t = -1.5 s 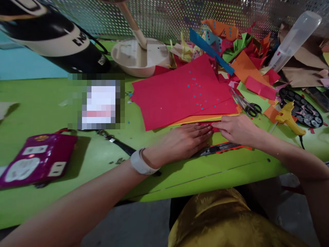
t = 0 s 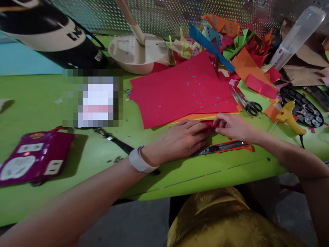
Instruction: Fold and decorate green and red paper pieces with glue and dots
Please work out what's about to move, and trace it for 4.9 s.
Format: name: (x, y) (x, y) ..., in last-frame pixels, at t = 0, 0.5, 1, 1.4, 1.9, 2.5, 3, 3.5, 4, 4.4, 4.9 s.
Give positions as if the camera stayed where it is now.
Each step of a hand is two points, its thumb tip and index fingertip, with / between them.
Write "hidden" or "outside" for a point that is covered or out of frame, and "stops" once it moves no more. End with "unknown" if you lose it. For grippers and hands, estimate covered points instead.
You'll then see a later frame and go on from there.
left hand: (206, 142)/(212, 133) (204, 133)/(202, 133) (208, 129)/(201, 133) (209, 128)/(202, 132) (209, 126)/(201, 132) (208, 128)/(205, 131) (208, 128)/(205, 130) (208, 128)/(202, 131) (211, 130)/(199, 138) (209, 130)/(194, 139) (202, 131)/(190, 138)

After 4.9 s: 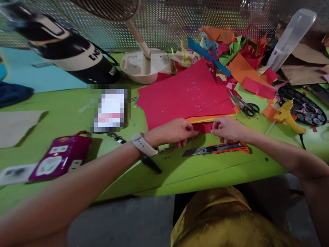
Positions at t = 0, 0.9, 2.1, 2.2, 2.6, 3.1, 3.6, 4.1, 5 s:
folded red paper piece: (203, 128) (204, 113) (208, 122) (209, 122) (205, 117) (207, 118) (208, 115) (209, 116) (209, 111)
left hand: (201, 133)/(189, 139) (196, 118)/(195, 118) (209, 120)/(208, 107) (210, 120)/(209, 108) (205, 114)/(205, 107) (207, 118)/(207, 106) (209, 120)/(207, 109) (211, 122)/(207, 114) (210, 119)/(205, 112)
right hand: (212, 133)/(214, 135) (209, 115)/(222, 123) (208, 122)/(212, 123) (208, 120)/(213, 122) (217, 114)/(213, 103) (215, 116)/(208, 116) (212, 115)/(210, 117) stops

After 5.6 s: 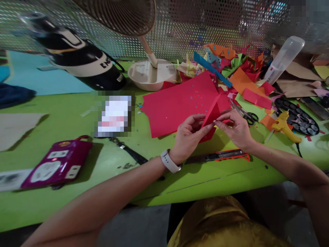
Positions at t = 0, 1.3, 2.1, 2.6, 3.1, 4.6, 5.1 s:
folded red paper piece: (213, 118) (212, 120) (210, 123) (208, 132) (209, 133) (211, 130) (212, 127)
right hand: (214, 122)/(217, 122) (212, 123)/(218, 127) (212, 124)/(219, 128) (212, 127)/(219, 130) (211, 129)/(218, 131) (214, 125)/(222, 126) (211, 129)/(220, 127)

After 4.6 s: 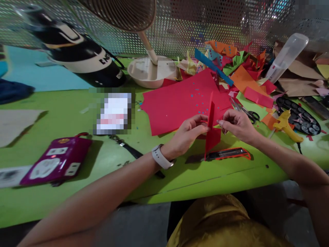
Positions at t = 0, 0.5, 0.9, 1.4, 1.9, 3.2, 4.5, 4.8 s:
folded red paper piece: (212, 128) (212, 125) (213, 124) (211, 120) (210, 121) (208, 122) (211, 124) (211, 127)
left hand: (211, 129)/(209, 121) (212, 127)/(209, 120) (213, 128)/(209, 123) (213, 125)/(207, 127) (212, 124)/(205, 128) (211, 124)/(205, 128) (214, 127)/(207, 128) (213, 127)/(210, 130)
right hand: (215, 123)/(223, 125) (212, 127)/(221, 126) (211, 127)/(222, 126) (213, 126)/(217, 126) (217, 130)/(210, 131) (218, 132)/(211, 130) (213, 131)/(225, 137) (213, 131)/(222, 137)

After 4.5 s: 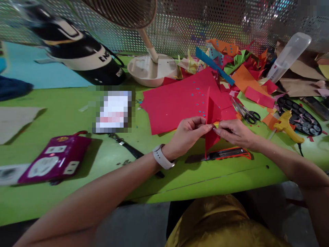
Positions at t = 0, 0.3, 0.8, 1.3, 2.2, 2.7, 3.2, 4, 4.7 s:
left hand: (215, 126)/(208, 127) (214, 127)/(210, 130) (215, 126)/(215, 127) (216, 129)/(217, 129) (217, 133)/(213, 134) (216, 131)/(214, 135) (214, 128)/(215, 131) (219, 129)/(218, 127) (218, 131)/(219, 129)
right hand: (214, 131)/(226, 137) (214, 131)/(222, 137) (215, 124)/(223, 135) (215, 130)/(222, 135) (216, 133)/(222, 138) (215, 136)/(221, 141) (215, 135)/(219, 142) (216, 122)/(215, 124) (214, 127)/(211, 123)

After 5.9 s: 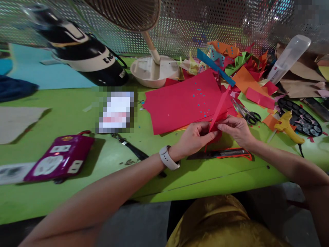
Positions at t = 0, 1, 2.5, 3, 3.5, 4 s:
folded red paper piece: (216, 121) (214, 121) (207, 116) (207, 112) (207, 115) (214, 120)
left hand: (221, 133)/(222, 132) (220, 131)/(220, 129) (211, 116)/(211, 121) (207, 112)/(205, 115) (207, 114)/(206, 115) (211, 119)/(207, 122)
right hand: (216, 126)/(217, 129) (217, 123)/(217, 121) (215, 123)/(222, 127) (216, 123)/(217, 116) (223, 126)/(213, 125) (217, 135)/(212, 133)

